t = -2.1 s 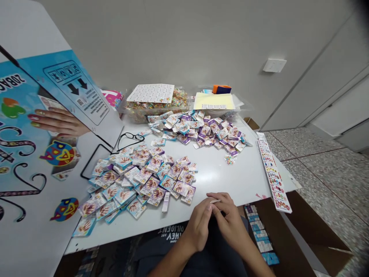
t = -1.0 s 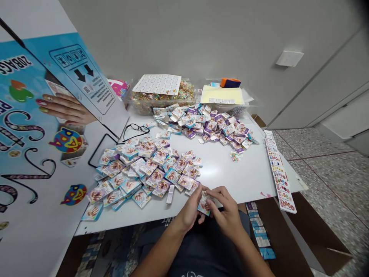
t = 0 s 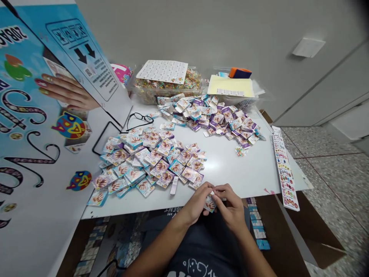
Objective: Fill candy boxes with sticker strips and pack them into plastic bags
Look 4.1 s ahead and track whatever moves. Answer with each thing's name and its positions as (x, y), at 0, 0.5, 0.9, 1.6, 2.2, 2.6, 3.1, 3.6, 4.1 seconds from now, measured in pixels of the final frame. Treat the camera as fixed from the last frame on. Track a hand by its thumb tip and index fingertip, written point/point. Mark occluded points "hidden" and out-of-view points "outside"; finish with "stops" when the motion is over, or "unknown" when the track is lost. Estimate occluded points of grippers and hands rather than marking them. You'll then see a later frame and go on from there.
small blue candy box: (210, 202) (212, 190) (209, 191) (210, 166) (206, 167) stops
nail sticker strip: (284, 168) (284, 168) (284, 168) (284, 168) (284, 168) (285, 168) (238, 194) (220, 188) (219, 187)
left hand: (215, 188)/(216, 192) (216, 186)/(215, 181) (208, 188)/(208, 183) (213, 197)/(213, 191) (220, 196)/(226, 197) (222, 194)/(226, 196) (235, 196)/(233, 189) (213, 179)/(216, 187) (222, 189)/(223, 188)
right hand: (216, 196)/(212, 198) (218, 183)/(215, 176) (213, 188)/(207, 181) (215, 173)/(216, 165) (289, 159)/(290, 159) (280, 160)/(281, 161) (252, 186)/(239, 176) (222, 197)/(224, 181) (224, 186)/(217, 183)

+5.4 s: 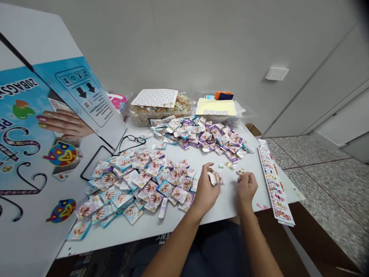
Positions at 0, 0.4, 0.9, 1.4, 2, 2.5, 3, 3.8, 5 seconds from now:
small purple candy box: (214, 178) (212, 179) (209, 182) (209, 184) (208, 179) (202, 189) (202, 192) (202, 188) (200, 199)
small wrapped candy: (240, 172) (231, 174) (217, 176) hidden hidden hidden hidden hidden hidden
left hand: (219, 183)/(215, 166) (210, 177)/(210, 180) (204, 169)/(214, 179) (219, 188)/(218, 181) (215, 183)/(215, 175) (202, 180)/(202, 185) (200, 175)/(204, 181) (205, 185)/(206, 191) (202, 178)/(209, 190)
right hand: (243, 173)/(239, 178) (212, 186)/(212, 191) (222, 175)/(219, 173) (215, 175)/(208, 174) (209, 178)/(205, 178) (204, 187)/(200, 185) (206, 188)/(203, 178) (204, 196)/(200, 178) (208, 196)/(204, 189)

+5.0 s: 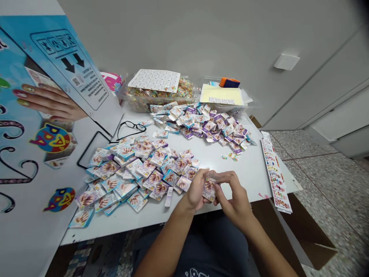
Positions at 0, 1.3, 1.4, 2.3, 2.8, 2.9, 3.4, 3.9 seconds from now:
small purple candy box: (209, 189) (217, 191) (215, 193) (213, 190) (214, 195) (214, 196) (215, 198) (194, 190)
left hand: (211, 169)/(218, 180) (214, 186)/(216, 186) (216, 188)/(219, 187) (216, 190)/(217, 182) (210, 198)/(214, 188) (208, 199)/(215, 191) (209, 202)/(217, 198) (187, 186)/(191, 182)
right hand: (218, 186)/(214, 180) (214, 196)/(213, 193) (215, 196)/(215, 193) (223, 188)/(222, 183) (219, 195)/(217, 189) (220, 197)/(217, 193) (219, 204)/(217, 205) (197, 200)/(195, 182)

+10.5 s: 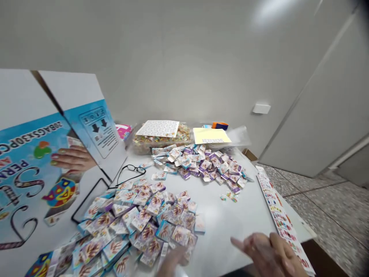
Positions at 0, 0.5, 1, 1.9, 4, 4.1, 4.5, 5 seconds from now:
clear plastic bag: (262, 260) outside outside outside (230, 221) (233, 223) (243, 221) (241, 225)
right hand: (281, 265)/(279, 268) (304, 259)/outside (295, 252)/(301, 261) (262, 268)/(267, 249) unknown

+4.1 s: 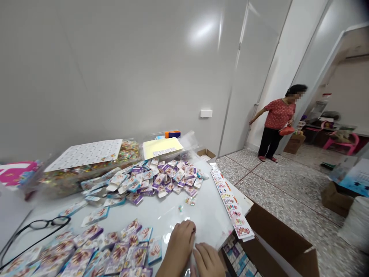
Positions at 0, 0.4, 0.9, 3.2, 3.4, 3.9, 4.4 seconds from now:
clear plastic bag: (190, 231) (199, 223) (198, 228) (186, 230) stops
handful of candy boxes: hidden hidden hidden (153, 262) (155, 270) (178, 272) outside
left hand: (189, 231)/(196, 233) (178, 237)/(181, 228) (161, 246)/(164, 237) (135, 238)/(140, 248) (140, 250)/(145, 251) outside/(178, 256) outside

